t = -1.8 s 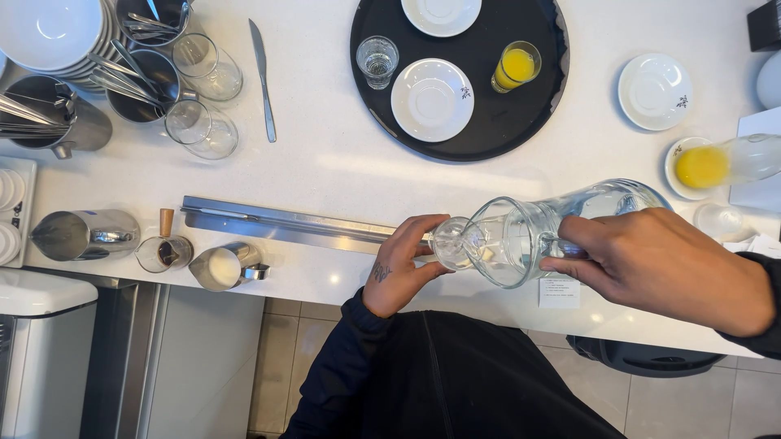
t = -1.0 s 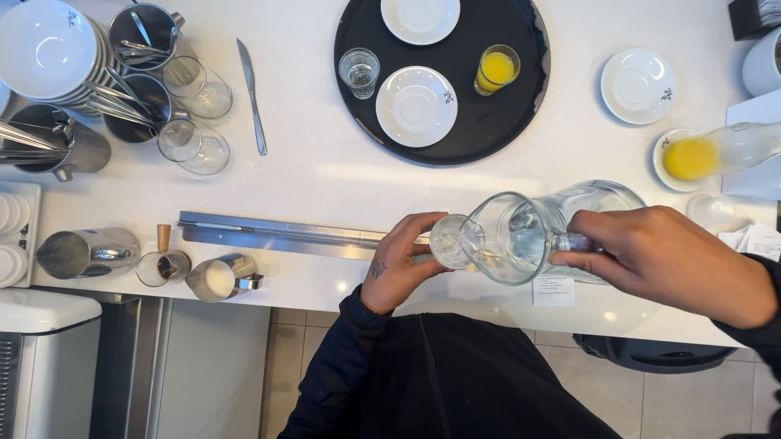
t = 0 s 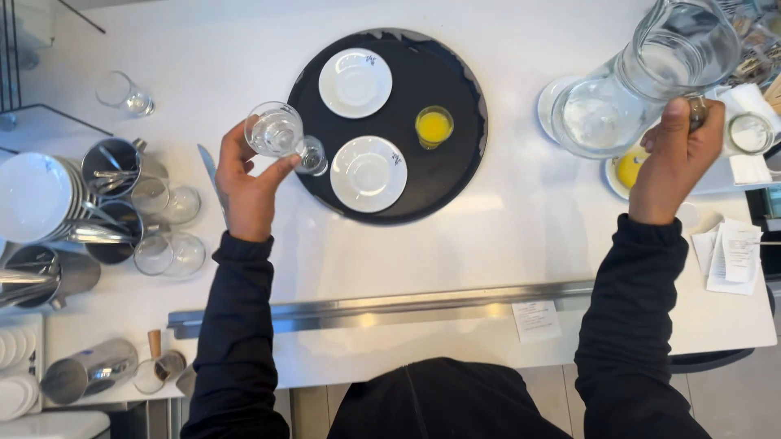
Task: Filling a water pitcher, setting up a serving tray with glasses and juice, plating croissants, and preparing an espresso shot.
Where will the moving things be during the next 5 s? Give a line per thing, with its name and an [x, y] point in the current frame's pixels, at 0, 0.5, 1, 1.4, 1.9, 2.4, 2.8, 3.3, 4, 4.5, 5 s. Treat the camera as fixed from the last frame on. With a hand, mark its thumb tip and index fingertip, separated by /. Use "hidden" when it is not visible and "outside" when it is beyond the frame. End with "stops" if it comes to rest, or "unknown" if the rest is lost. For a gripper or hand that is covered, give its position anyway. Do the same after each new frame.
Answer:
clear glass water pitcher: [641, 83] [627, 79] [617, 81] [606, 87] stops
small clear water glass: [275, 130] [297, 81] [302, 99] [322, 82] stops
metal teaspoon: hidden hidden hidden hidden hidden hidden [173, 239] [367, 188] [380, 176] stops
metal teaspoon: hidden hidden hidden hidden hidden hidden [196, 234] [407, 88] [410, 60] [397, 44] [397, 44]
left hand: [298, 160]/[257, 121] [310, 112]/[285, 74] [313, 128]/[294, 94] [289, 124]/[281, 107] [354, 340]/[354, 336] [255, 396]/[258, 389] [211, 281]/[237, 244] [378, 203]/[382, 209] [395, 196]/[387, 217] [337, 278]/[334, 279] [368, 321]/[366, 318]
right hand: [676, 103]/[669, 125] [662, 89]/[656, 107] [653, 96]/[648, 108] [642, 122]/[657, 124] [155, 186]/[139, 181] [105, 195]/[101, 190] [237, 207]/[242, 205] [450, 83]/[456, 83] [437, 51]/[447, 45] [407, 159]/[408, 152] [633, 215]/[641, 212]

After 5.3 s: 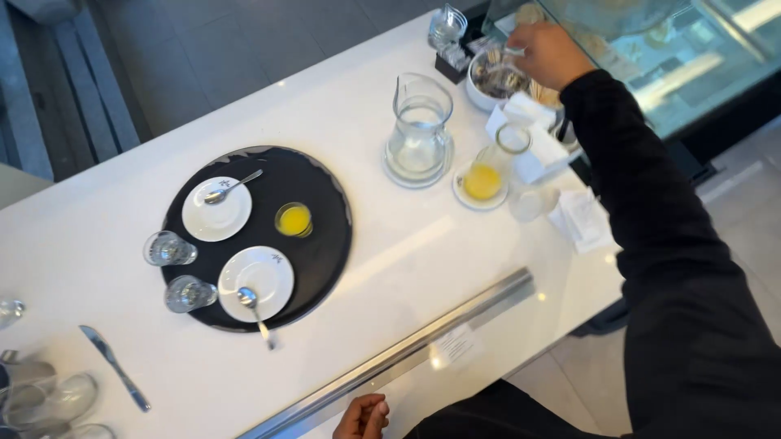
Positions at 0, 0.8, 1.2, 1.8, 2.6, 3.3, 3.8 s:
small wrapped sweet: hidden [494, 43] [423, 267] [212, 214] [204, 201] stops
small wrapped sweet: hidden [494, 43] [422, 267] [218, 323] [228, 292] stops
small white plate: outside outside outside outside outside outside [178, 421]
left hand: [381, 404]/[379, 402] [423, 366]/[424, 366] [426, 311]/[396, 287] [243, 315]/[232, 315] outside outside [174, 269]/[152, 272]
right hand: [510, 69]/[511, 52] [499, 40]/[509, 34] [444, 251]/[444, 235] [220, 210]/[211, 200] [223, 224]/[226, 213] [461, 308]/[467, 298] [643, 348]/[645, 341]

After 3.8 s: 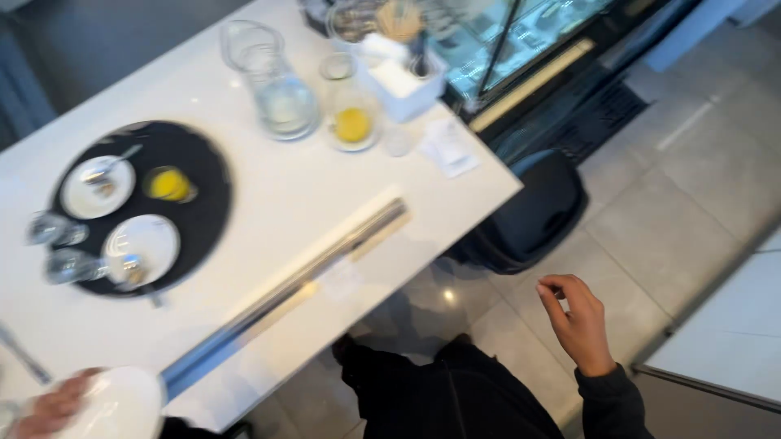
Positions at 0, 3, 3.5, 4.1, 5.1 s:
small white plate: [112, 405] hidden outside outside outside
right hand: [540, 290]/[544, 283] outside outside outside outside

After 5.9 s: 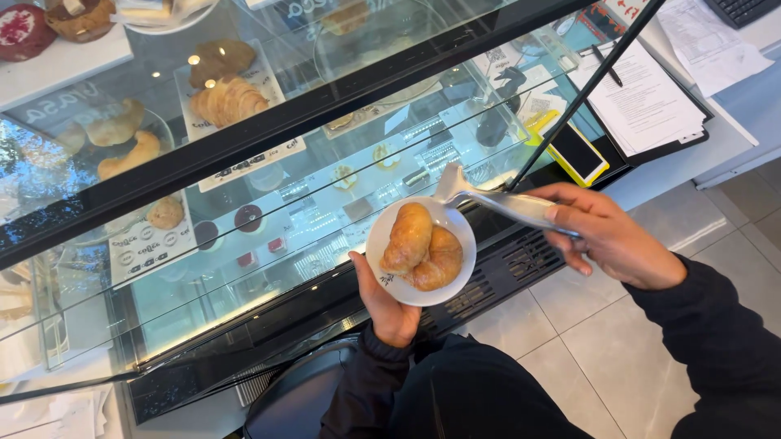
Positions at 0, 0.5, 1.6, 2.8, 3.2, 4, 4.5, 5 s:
small white plate: [421, 251] [354, 304] [317, 364] outside outside outside outside outside
metal serving tongs: [506, 204] [306, 170] [249, 159] hidden hidden hidden hidden hidden
curved golden croissant: [437, 259] [374, 307] [332, 380] outside outside outside outside outside
plump golden croissant: [408, 238] [337, 301] [304, 348] outside outside outside outside outside
left hand: [349, 256]/[391, 226] [284, 338]/[314, 291] [242, 358]/[294, 324] outside outside outside outside outside
right hand: [546, 212]/[519, 209] [337, 166]/[332, 161] [386, 312]/[382, 312] outside outside outside outside outside

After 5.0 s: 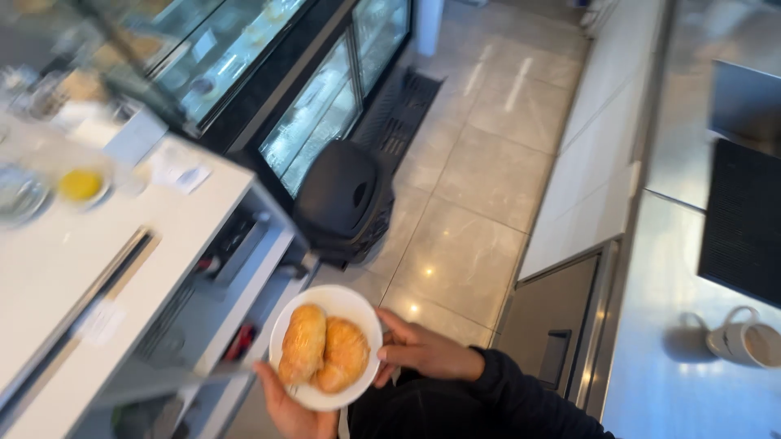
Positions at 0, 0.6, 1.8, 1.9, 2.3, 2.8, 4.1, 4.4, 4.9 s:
small white plate: [326, 346] outside outside outside outside outside outside stops
curved golden croissant: [343, 355] outside outside outside outside outside outside stops
plump golden croissant: [303, 343] outside outside outside outside outside outside stops
left hand: [252, 367]/[291, 327] outside outside outside outside outside outside [218, 397]/[217, 423] [330, 309]/[333, 334]
right hand: [379, 352]/[362, 310] outside/[232, 434] [38, 289]/[31, 259] [27, 279]/[22, 249] outside outside [205, 236]/[210, 238] [330, 167]/[309, 123] [354, 69]/[327, 31]

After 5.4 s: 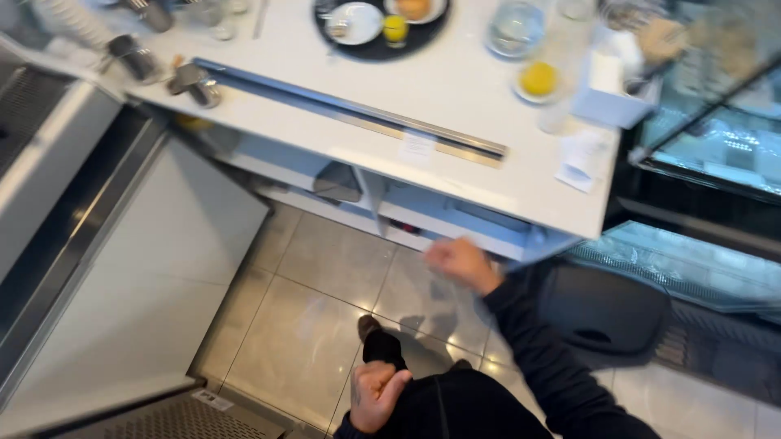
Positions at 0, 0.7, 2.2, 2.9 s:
left hand: [411, 378]/[380, 391] [182, 375]/[208, 399] unknown
right hand: [429, 260]/[437, 267] [229, 315]/[236, 316] outside outside

